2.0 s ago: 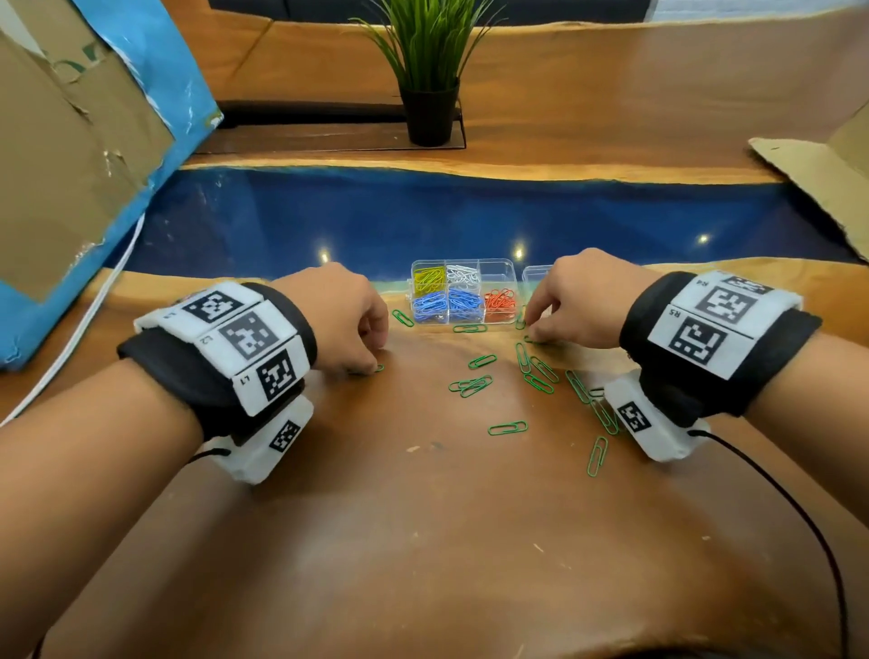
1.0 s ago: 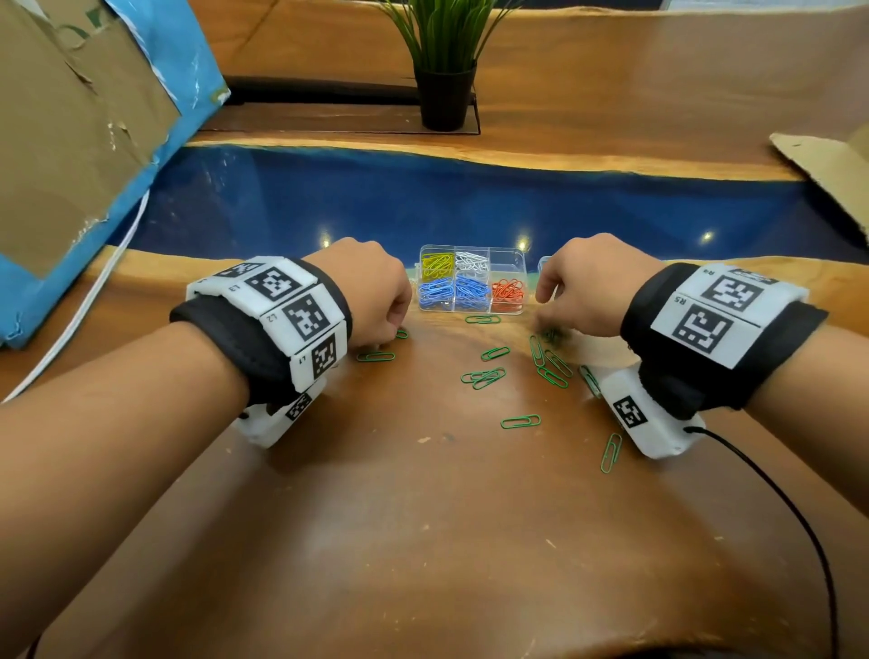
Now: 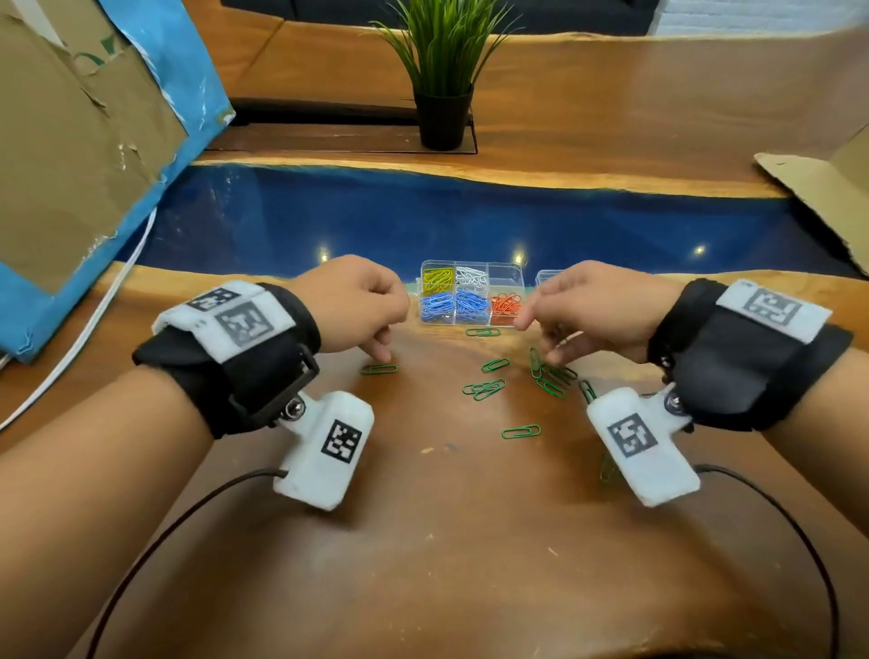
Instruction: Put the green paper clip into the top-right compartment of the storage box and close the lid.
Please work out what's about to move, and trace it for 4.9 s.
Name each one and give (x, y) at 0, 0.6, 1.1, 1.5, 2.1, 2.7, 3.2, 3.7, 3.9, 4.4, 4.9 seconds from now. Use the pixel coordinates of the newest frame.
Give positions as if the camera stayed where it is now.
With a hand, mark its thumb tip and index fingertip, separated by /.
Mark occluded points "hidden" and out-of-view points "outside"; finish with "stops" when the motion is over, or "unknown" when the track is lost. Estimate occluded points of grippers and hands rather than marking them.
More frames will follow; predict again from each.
green paper clip: (489, 390) (489, 390) (489, 390) (508, 370) (491, 413) stops
left hand: (397, 306)/(403, 323) (398, 360)/(401, 367) (374, 363)/(375, 367) (388, 371)/(378, 364) (475, 352)/(473, 365) (475, 380)/(457, 370) (443, 313)/(468, 305) (514, 220)/(512, 228) (528, 215)/(527, 228) (502, 228)/(516, 234) (488, 317)/(491, 327)
right hand: (536, 318)/(521, 332) (554, 352)/(554, 360) (539, 338)/(525, 343) (525, 330)/(530, 318) (511, 368)/(515, 375) (511, 329)/(508, 328) (478, 347)/(503, 357) (523, 242)/(524, 260) (528, 230)/(521, 245) (526, 230)/(519, 245) (542, 340)/(543, 340)

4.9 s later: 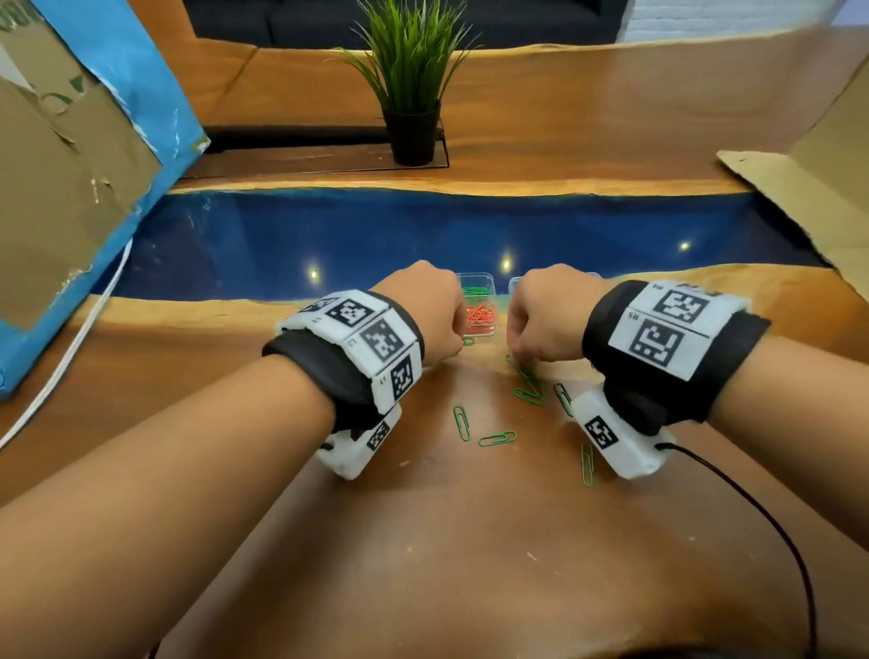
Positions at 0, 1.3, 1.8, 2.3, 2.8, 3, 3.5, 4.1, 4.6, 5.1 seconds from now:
left hand: (459, 327)/(463, 336) (486, 380)/(487, 372) (469, 422)/(463, 414) (505, 427)/(504, 412) (502, 432)/(483, 423) (504, 380)/(486, 378) (482, 238)/(494, 249) (470, 214)/(484, 224) (450, 246)/(459, 262) (509, 325)/(515, 332)
right hand: (513, 346)/(515, 346) (529, 397)/(541, 396) (555, 348)/(548, 321) (513, 403)/(521, 398) (518, 362)/(531, 370) (544, 311)/(544, 309) (522, 265)/(503, 257) (493, 242)/(484, 241) (484, 230)/(482, 238) (538, 313)/(530, 328)

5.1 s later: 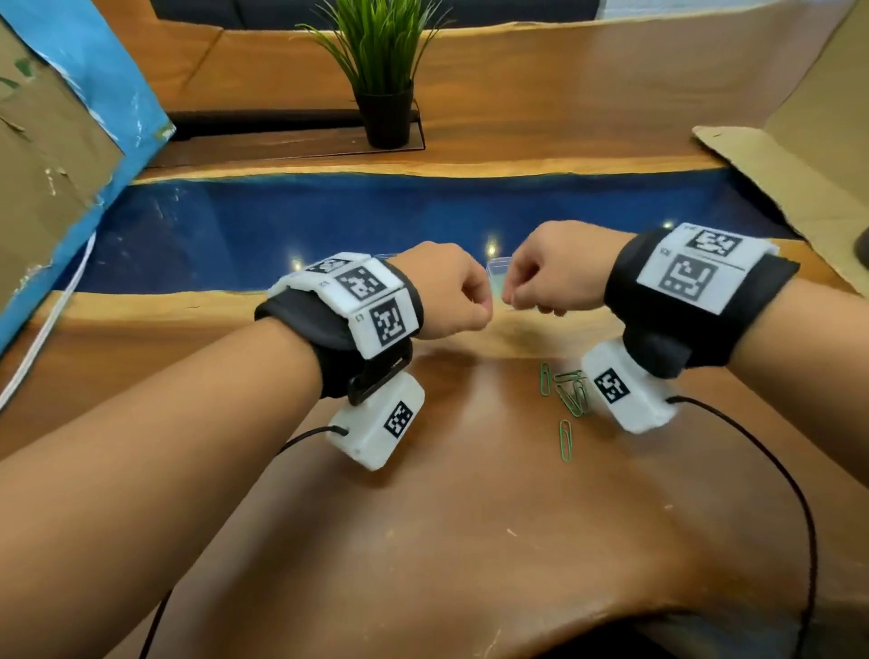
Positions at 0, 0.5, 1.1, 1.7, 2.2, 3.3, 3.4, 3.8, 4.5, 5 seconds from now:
green paper clip: (569, 401) (569, 401) (569, 401) (569, 401) (569, 401) (540, 382) (532, 389) hidden hidden hidden
green paper clip: (581, 397) (581, 397) (581, 397) (581, 397) (581, 397) (551, 368) hidden hidden hidden hidden
left hand: (485, 306)/(492, 313) (551, 362)/(570, 362) (544, 387)/(542, 382) (543, 371)/(561, 377) (546, 343)/(553, 362) (526, 388)/(528, 377) (523, 386)/(541, 383) (555, 380)/(546, 387) (579, 439)/(592, 429) (580, 401)/(565, 391)
right hand: (514, 292)/(506, 308) (605, 375)/(595, 363) (599, 339)/(604, 362) (582, 370)/(593, 382) (586, 377)/(607, 381) (538, 368)/(528, 346) (533, 363)/(523, 351) (546, 366)/(556, 373) (632, 333)/(586, 324) (561, 311)/(545, 319)

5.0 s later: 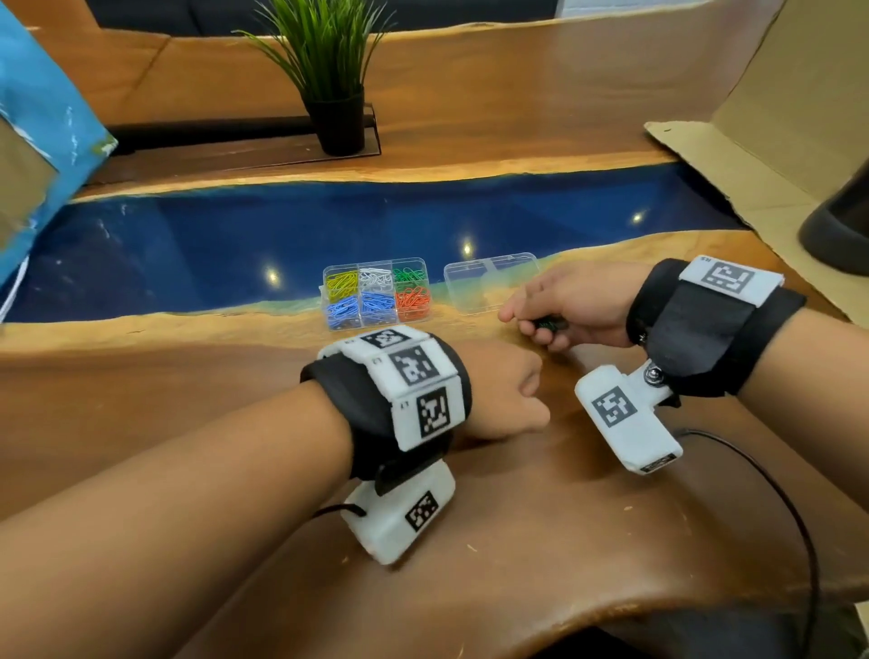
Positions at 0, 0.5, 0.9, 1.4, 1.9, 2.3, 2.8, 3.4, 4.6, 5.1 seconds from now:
left hand: (538, 407)/(520, 398) (390, 298)/(413, 300) (370, 244)/(407, 246) (372, 254)/(389, 251) (375, 255)/(396, 242) (399, 252)/(420, 242) (406, 253)/(423, 252) (424, 260)/(442, 252) (430, 242)/(430, 244) (400, 249)/(418, 258)
right hand: (518, 314)/(503, 324) (401, 234)/(406, 235) (434, 251)/(425, 247) (375, 282)/(403, 260) (404, 250)/(390, 250) (417, 247)/(413, 239) (470, 259)/(463, 255) (473, 272)/(464, 267) (470, 277)/(466, 268) (470, 281)/(466, 270)

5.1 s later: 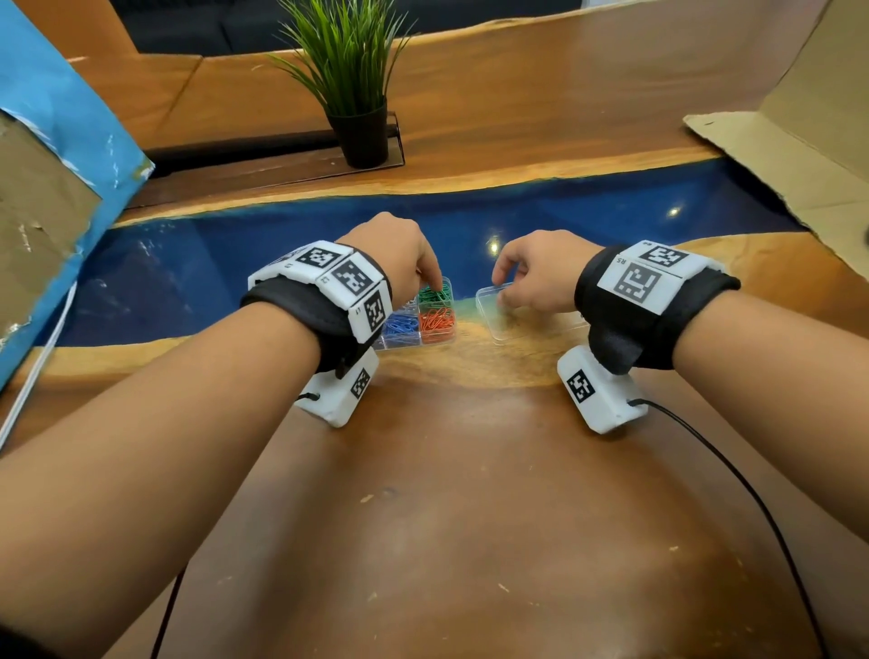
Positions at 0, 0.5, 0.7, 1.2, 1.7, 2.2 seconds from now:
clear plastic lid: (523, 312) (523, 312) (522, 311) (381, 306) stops
left hand: (424, 268)/(443, 276) (362, 370)/(343, 277) (365, 364)/(360, 280) (361, 354)/(356, 283) stops
right hand: (497, 297)/(493, 285) (554, 357)/(518, 269) (549, 343)/(527, 281) (414, 332)/(406, 273) (409, 334)/(403, 278) (418, 337)/(405, 279)

